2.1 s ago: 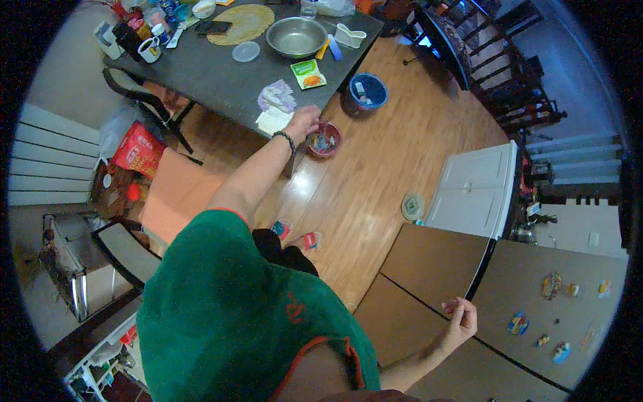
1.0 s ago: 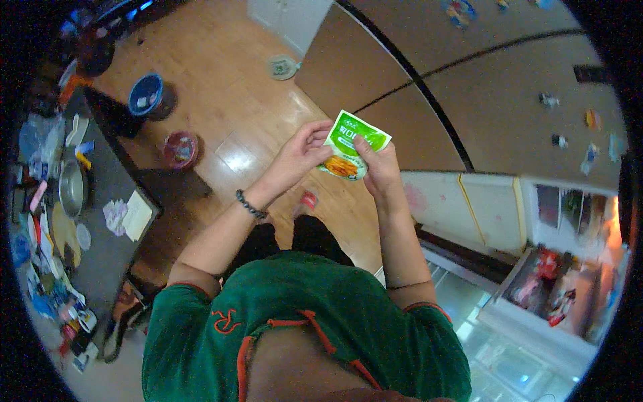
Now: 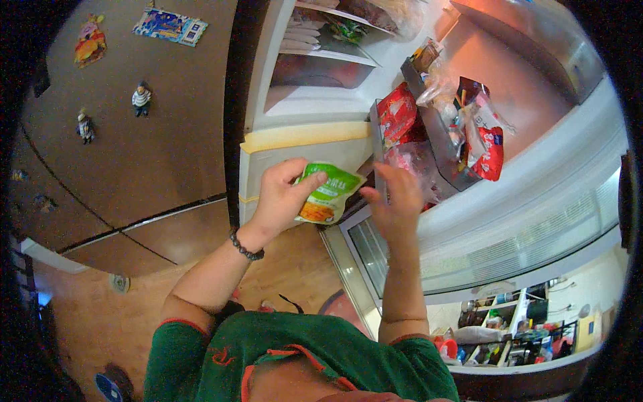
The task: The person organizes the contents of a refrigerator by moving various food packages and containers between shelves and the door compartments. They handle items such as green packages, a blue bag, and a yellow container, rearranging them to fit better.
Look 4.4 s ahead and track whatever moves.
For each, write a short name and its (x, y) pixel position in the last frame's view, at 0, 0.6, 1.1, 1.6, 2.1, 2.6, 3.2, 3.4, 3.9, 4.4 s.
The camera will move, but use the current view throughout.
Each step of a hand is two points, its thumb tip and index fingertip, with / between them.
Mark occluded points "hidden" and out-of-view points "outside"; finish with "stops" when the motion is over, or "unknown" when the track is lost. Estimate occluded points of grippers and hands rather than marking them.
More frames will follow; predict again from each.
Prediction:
light green food packet: (327, 193) (309, 139) (338, 121) (318, 116) (307, 96) (308, 101) (304, 95) stops
blue plastic bag: hidden (496, 6) (496, 6) (496, 6) (496, 6) (498, 13) (528, 12) (539, 9) (322, 69) (341, 88)
left hand: (324, 176)/(323, 176) (312, 124)/(319, 122) (339, 107)/(343, 106) (319, 105)/(318, 107) (303, 84)/(300, 80) (306, 102)/(301, 91) (303, 97)/(303, 85) (312, 87)/(313, 73) (296, 53)/(326, 50) (320, 99)/(325, 74)
right hand: (368, 181)/(375, 171) (419, 189)/(422, 190) (424, 189)/(430, 185) (426, 183)/(431, 173) (470, 100)/(472, 86) (514, 11)/(532, 6) (554, 16)/(562, 19) unknown

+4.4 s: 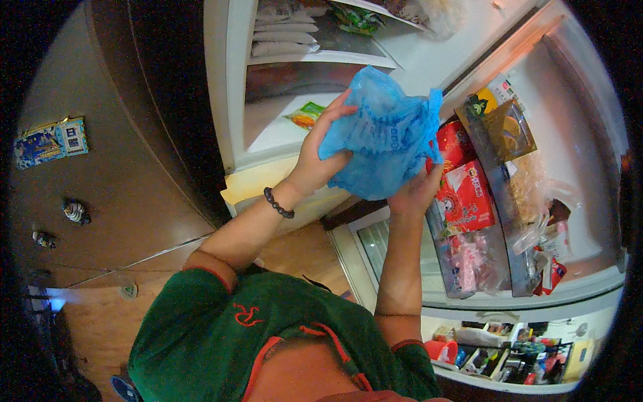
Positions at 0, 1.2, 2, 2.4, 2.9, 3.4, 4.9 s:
blue plastic bag: (382, 136) (367, 43) stops
white refrigerator door: (543, 166) (543, 166) (550, 179) (549, 173) (550, 176) (548, 185) (552, 179)
left hand: (347, 152)/(359, 111) (412, 155)/(428, 119) (464, 232)/(492, 211) (463, 230)/(489, 211) (464, 228)/(488, 211) (466, 230)/(488, 209) (443, 165)/(459, 140)
right hand: (432, 146)/(415, 127) (550, 121)/(567, 96) unknown

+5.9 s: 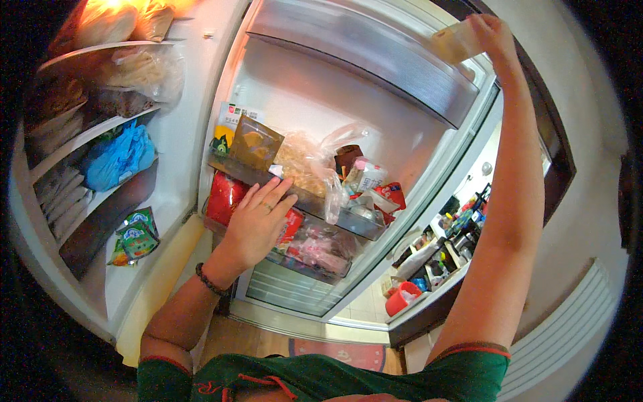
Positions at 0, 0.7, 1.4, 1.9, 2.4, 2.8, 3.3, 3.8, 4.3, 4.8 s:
small yellowish jar with white lid: (457, 42) (176, 250) (170, 204) (163, 202) stops
gray shelf liner: hidden hidden hidden hidden hidden hidden (358, 13) (349, 27) (350, 26) (362, 32)
left hand: (281, 222)/(292, 199) (176, 252)/(177, 233) (173, 261)/(170, 249) (267, 232)/(264, 201) (277, 210)/(279, 180) (278, 206)/(284, 178) stops
right hand: (466, 12)/(464, 18) (192, 246)/(175, 214) (162, 201)/(168, 183) (396, 18)/(402, 14) (432, 61)/(435, 68) (431, 68)/(427, 77) (410, 20)/(408, 24) (326, 10)/(329, 16) (315, 18)/(330, 28) (357, 14)/(362, 23)

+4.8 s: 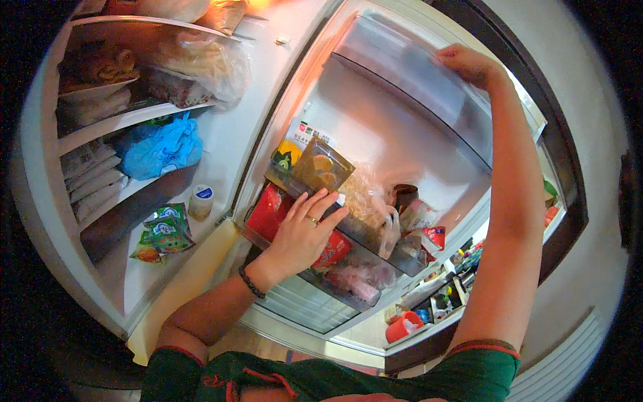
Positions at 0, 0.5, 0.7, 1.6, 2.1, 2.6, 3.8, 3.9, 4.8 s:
right hand: (426, 57)/(428, 66) (426, 52)/(427, 58) (432, 68)/(429, 70) (323, 325)/(322, 317) (216, 372)/(208, 370) unknown

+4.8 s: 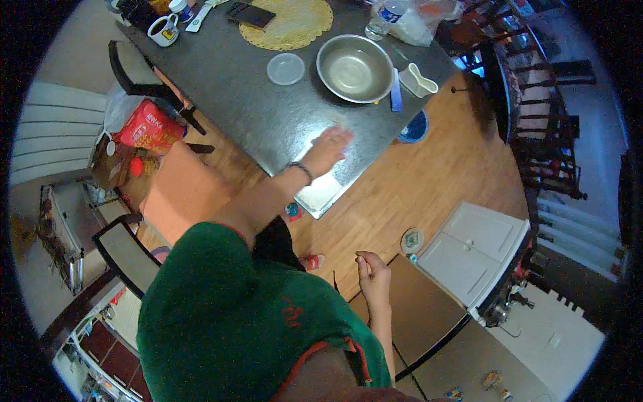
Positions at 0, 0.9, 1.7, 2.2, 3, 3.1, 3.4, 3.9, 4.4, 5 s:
white and purple cleaning cloth: (339, 136) (360, 68) (351, 53) (352, 51) (348, 33) (347, 37) (341, 37) (352, 39) (376, 13) (444, 244)
left hand: (337, 154)/(348, 140) (352, 87)/(357, 67) (350, 33)/(356, 40) (359, 44)/(355, 42) (341, 28)/(347, 29) (342, 28)/(348, 29) (349, 31)/(352, 32) (362, 34)/(358, 43) (390, 16)/(382, 29) (427, 241)/(430, 237)
right hand: (361, 259)/(360, 256) (379, 288)/(379, 285) (375, 285)/(375, 282) (372, 287)/(371, 284) (372, 285)/(370, 281) (372, 285)/(371, 282) (371, 286)/(369, 282) (368, 283)/(368, 280) (368, 286)/(368, 283) (374, 310)/(387, 309)

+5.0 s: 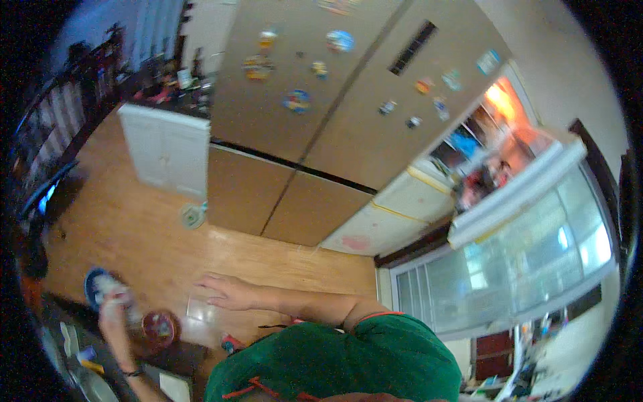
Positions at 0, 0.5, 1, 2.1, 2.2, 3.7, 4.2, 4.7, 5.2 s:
white and purple cleaning cloth: (113, 291) (403, 222) (450, 184) (536, 206) (545, 202) (545, 160) (556, 176) (543, 160) (554, 173)
left hand: (122, 304)/(122, 295) (397, 225)/(395, 216) (451, 178)/(454, 183) (515, 208)/(522, 201) (515, 208)/(523, 202) (524, 157)/(526, 169) stops
right hand: (211, 295)/(203, 283) (411, 229)/(411, 223) (495, 210)/(503, 202) (542, 210)/(545, 201) (550, 203)/(551, 195) (542, 157)/(544, 166) (553, 177)/(554, 181) (538, 153)/(541, 157) (549, 174)/(550, 180)

